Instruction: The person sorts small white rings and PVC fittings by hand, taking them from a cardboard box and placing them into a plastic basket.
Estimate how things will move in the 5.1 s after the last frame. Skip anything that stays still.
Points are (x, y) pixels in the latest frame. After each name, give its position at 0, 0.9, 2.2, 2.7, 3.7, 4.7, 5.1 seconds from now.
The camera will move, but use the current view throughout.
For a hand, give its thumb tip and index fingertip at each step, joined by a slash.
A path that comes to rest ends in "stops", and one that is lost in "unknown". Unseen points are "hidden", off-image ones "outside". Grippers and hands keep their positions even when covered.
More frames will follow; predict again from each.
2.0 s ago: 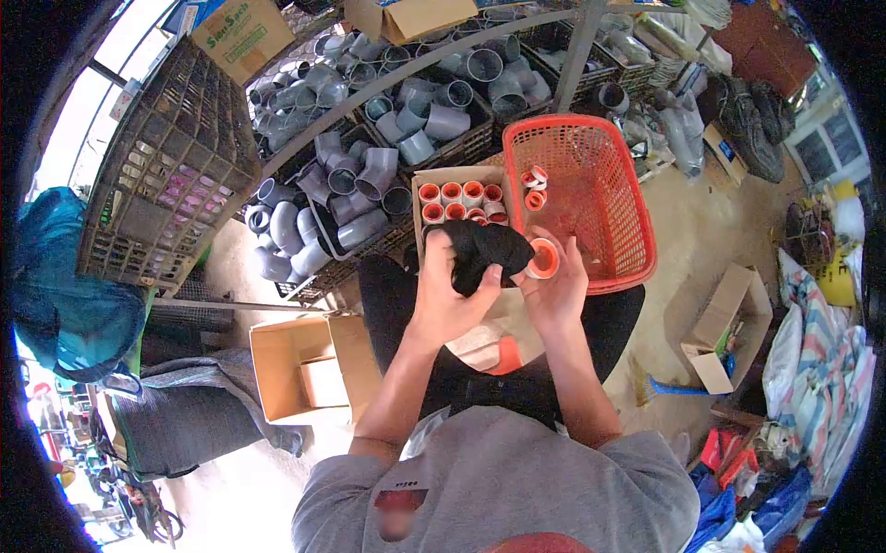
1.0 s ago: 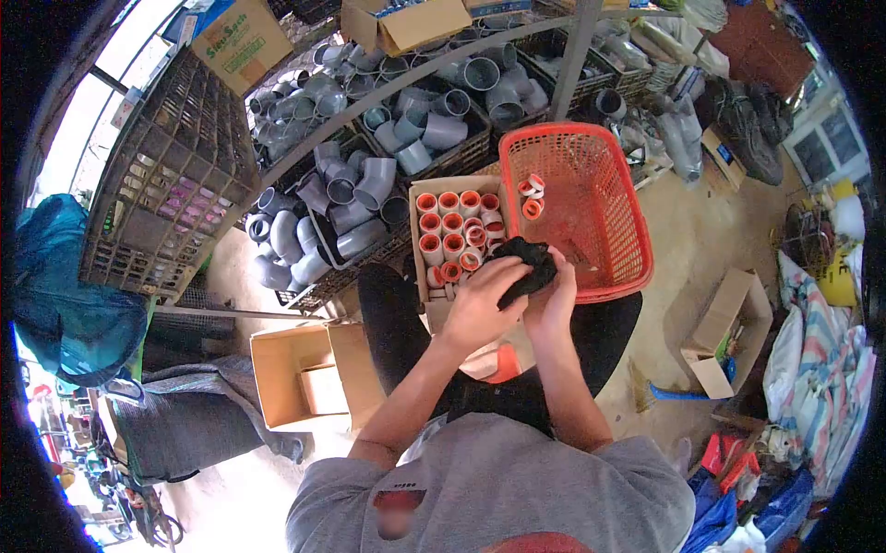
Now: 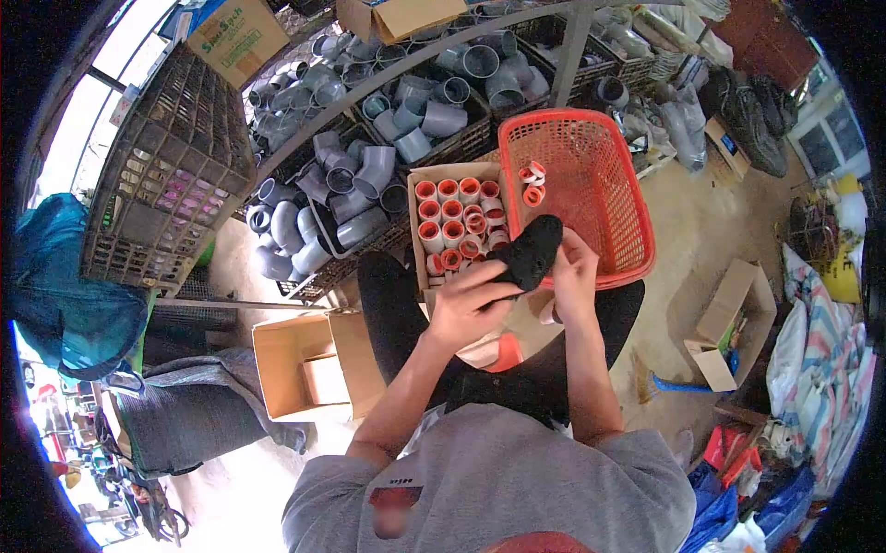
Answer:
black cloth: (529, 254) (510, 272) (446, 318) (419, 291) (462, 277) (449, 263) (465, 257)
white ring with orange core: hidden hidden hidden (450, 227) hidden (477, 266) (489, 278)
left hand: (502, 300)/(514, 286) (527, 307)/(528, 297) (448, 298)/(442, 305) (401, 273)/(412, 272) (436, 251)/(448, 269) (472, 270)/(466, 258) (472, 285)/(469, 274)
right hand: (550, 245)/(540, 231) (511, 295)/(519, 263) (535, 175)/(534, 165) (450, 236)/(453, 228) (480, 294)/(471, 283) (505, 277)/(486, 262) (490, 286)/(493, 276)

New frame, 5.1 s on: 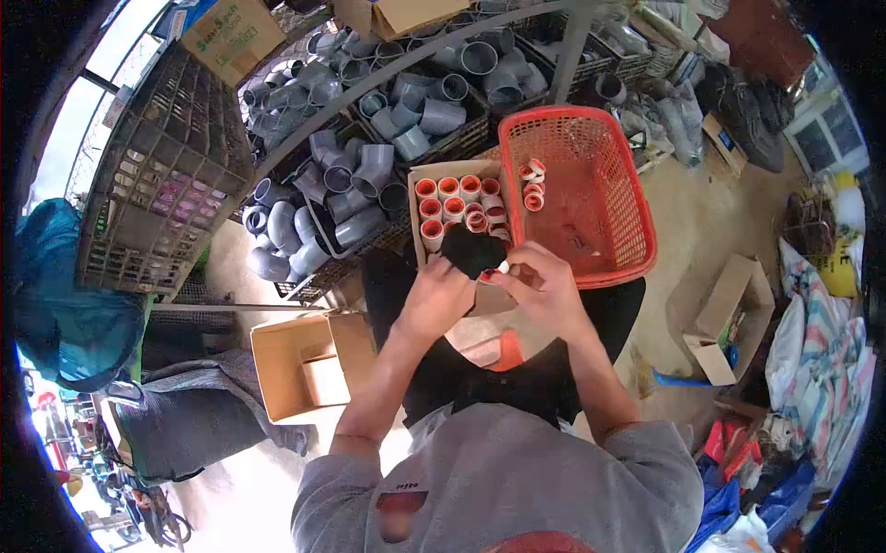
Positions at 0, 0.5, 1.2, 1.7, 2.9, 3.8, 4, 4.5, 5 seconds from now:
black cloth: (472, 250) (459, 239) (479, 253) (466, 258) (478, 278) (478, 260) (494, 267) (481, 294) (490, 308)
white ring with orange core: (497, 271) (506, 244) (501, 265) (491, 260) (497, 296) (499, 315) (498, 309) (498, 323) (505, 321)
left hand: (480, 278)/(476, 268) (483, 266)/(485, 252) (479, 268)/(472, 272) (480, 268)/(477, 266) (479, 288)/(485, 274) (472, 287)/(484, 279) (483, 299)/(493, 296) (476, 306)/(483, 304) (492, 313)/(496, 314)
right hand: (499, 279)/(501, 270) (504, 258)/(503, 253) (499, 272)/(501, 254) (498, 272)/(502, 255) (495, 299)/(492, 301) (499, 316)/(495, 323) (501, 315)/(490, 312) (498, 330)/(490, 328) (503, 328)/(495, 322)

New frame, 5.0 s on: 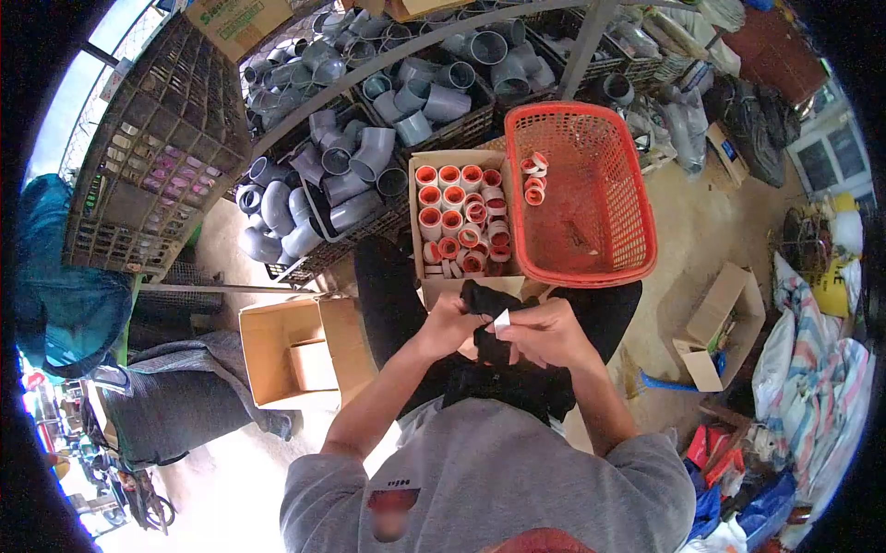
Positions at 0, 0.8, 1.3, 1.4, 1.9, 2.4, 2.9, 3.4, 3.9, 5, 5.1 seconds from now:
black cloth: (489, 310) (434, 297) (416, 281) (400, 270) (452, 263) (455, 292) (464, 260) (480, 265) (484, 284) (495, 284) (500, 295)
white ring with orange core: (503, 322) (527, 241) (536, 210) stops
white ring with orange core: hidden hidden (429, 216) (435, 225) (480, 267) (484, 290) (482, 279) (493, 271) (504, 264) hidden hidden
left hand: (491, 314)/(495, 316) (416, 282)/(420, 289) (399, 281)/(401, 271) (400, 282)/(399, 268) (472, 268)/(474, 255) (451, 297)/(459, 284) (466, 283)/(461, 282) (484, 285)/(492, 272) (493, 271)/(497, 267) (506, 306)/(500, 297) (514, 320)/(499, 308)
right hand: (503, 332)/(495, 325) (502, 170)/(501, 158) (435, 223)/(436, 217) (443, 219)/(442, 222) (495, 256)/(485, 263) (503, 282)/(488, 286) (481, 292)/(477, 287) (490, 301)/(492, 288) (509, 272)/(509, 276) (511, 282)/(510, 274) (516, 289)/(516, 282)

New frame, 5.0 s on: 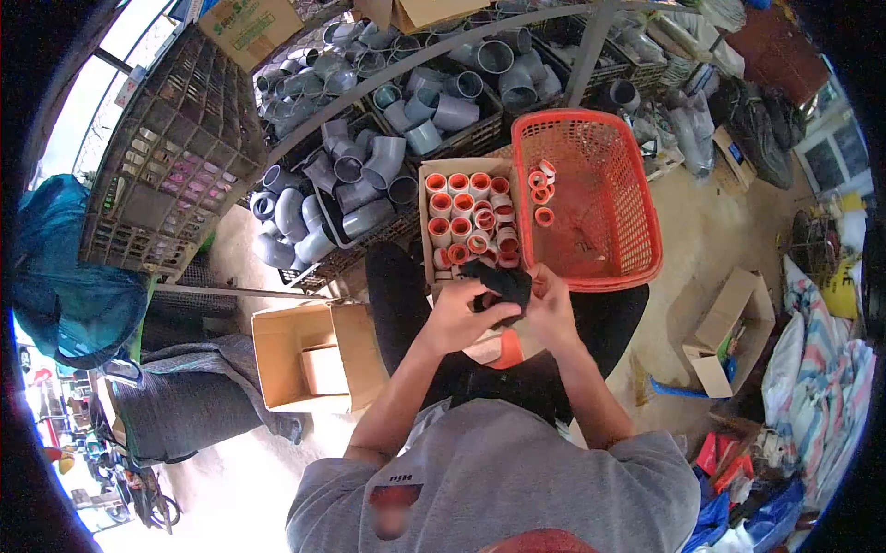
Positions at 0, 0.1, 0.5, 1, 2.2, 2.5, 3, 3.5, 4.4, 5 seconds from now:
black cloth: (500, 286) (505, 297) (504, 288) (505, 290) (461, 285) (448, 289) (460, 299) (422, 294) (430, 269) (465, 237)
white ring with orange core: hidden hidden hidden hidden (480, 258) (538, 178) stops
white ring with orange core: (485, 218) (485, 218) (485, 218) (485, 218) (485, 218) (485, 218) (485, 218) (485, 227) (485, 257) (517, 254)
left hand: (511, 307)/(505, 299) (518, 320)/(504, 309) (516, 315)/(494, 313) (515, 315)/(502, 312) (480, 268)/(471, 264) (440, 267)/(440, 267) (461, 286)/(457, 284) (401, 289)/(415, 269) (383, 242)/(399, 230) (462, 266)/(457, 241)
right hand: (517, 284)/(515, 277) (521, 292)/(521, 285) (519, 285)/(522, 278) (518, 284)/(516, 287) (493, 265)/(499, 258) (550, 177)/(553, 178) (514, 194)/(510, 180) (482, 213)/(486, 209) (494, 271)/(498, 245) (524, 251)/(523, 230)

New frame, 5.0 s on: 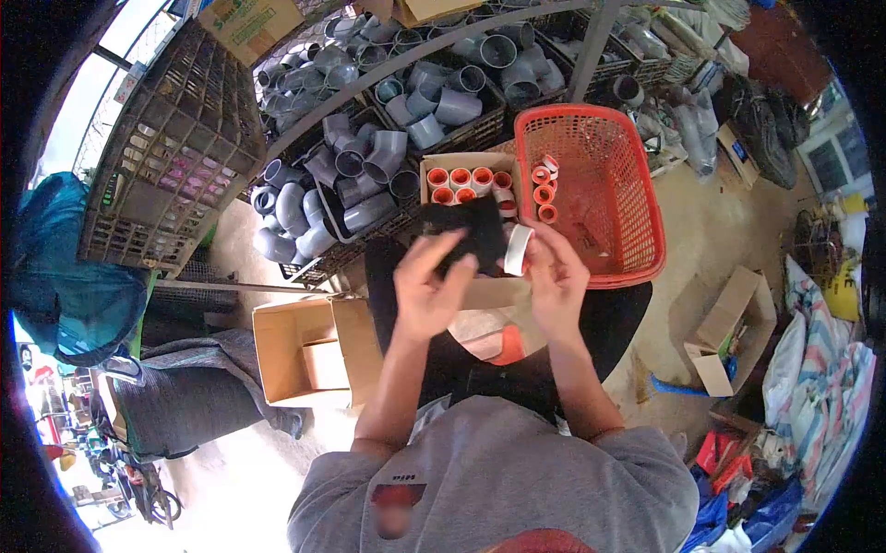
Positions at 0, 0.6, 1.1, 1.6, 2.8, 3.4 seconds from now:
black cloth: (467, 232) (513, 278) (486, 270) (515, 324) (487, 266) (489, 270)
white ring with orange core: (519, 250) (532, 253) (517, 259) (524, 283) (512, 276) (513, 265)
left hand: (464, 262)/(458, 236) (491, 294)/(508, 266) (478, 258)/(468, 225) (487, 318)/(512, 297) (488, 276)/(499, 237) (487, 275)/(484, 251)
right hand: (526, 247)/(525, 225) (518, 253)/(513, 237) (507, 258)/(511, 236) (516, 282)/(501, 273) (497, 285)/(486, 265) (516, 281)/(511, 263)

